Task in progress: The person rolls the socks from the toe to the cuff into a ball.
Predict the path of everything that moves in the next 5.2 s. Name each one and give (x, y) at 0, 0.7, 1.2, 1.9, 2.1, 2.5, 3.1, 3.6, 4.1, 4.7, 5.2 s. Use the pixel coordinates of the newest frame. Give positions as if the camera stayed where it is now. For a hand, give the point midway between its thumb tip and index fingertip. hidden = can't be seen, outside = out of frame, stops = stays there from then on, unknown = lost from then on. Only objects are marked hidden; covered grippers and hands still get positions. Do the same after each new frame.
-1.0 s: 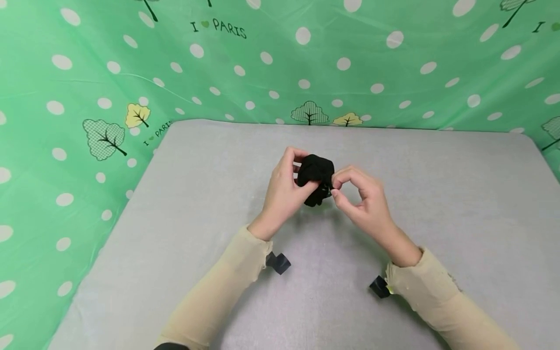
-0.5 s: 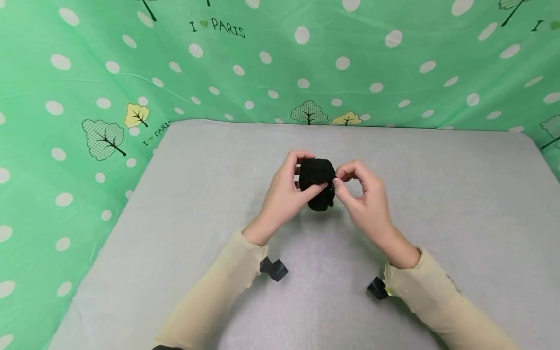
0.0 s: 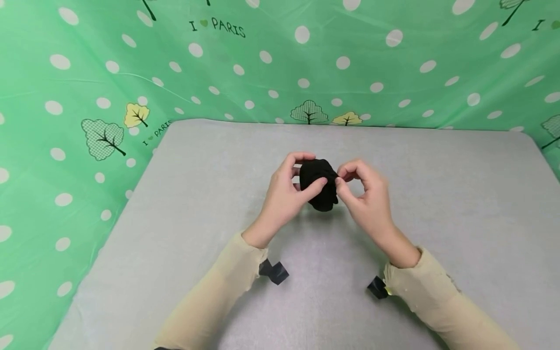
black rolled sock bundle: (318, 184) (314, 185) (322, 179) (320, 174) (318, 177) (309, 173) (311, 173) (315, 176) (308, 178) (311, 179) (320, 184)
left hand: (317, 168) (312, 169) (314, 169) (313, 171) (315, 174) (306, 170) (304, 170) (307, 172) (305, 174) (307, 176) (307, 180)
right hand: (337, 178) (332, 189) (343, 172) (335, 180) (334, 181) (328, 187) (330, 186) (333, 183) (325, 190) (329, 187) (335, 187)

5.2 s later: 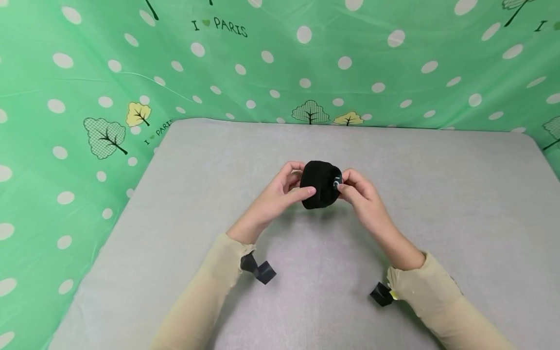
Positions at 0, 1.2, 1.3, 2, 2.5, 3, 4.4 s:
black rolled sock bundle: (321, 184) (319, 188) (317, 189) (311, 190) (320, 193) (325, 197) (332, 182)
left hand: (309, 180) (316, 182) (317, 182) (308, 183) (319, 185) (319, 187) (323, 178)
right hand: (336, 186) (335, 181) (333, 182) (326, 195) (338, 185) (342, 182) (334, 167)

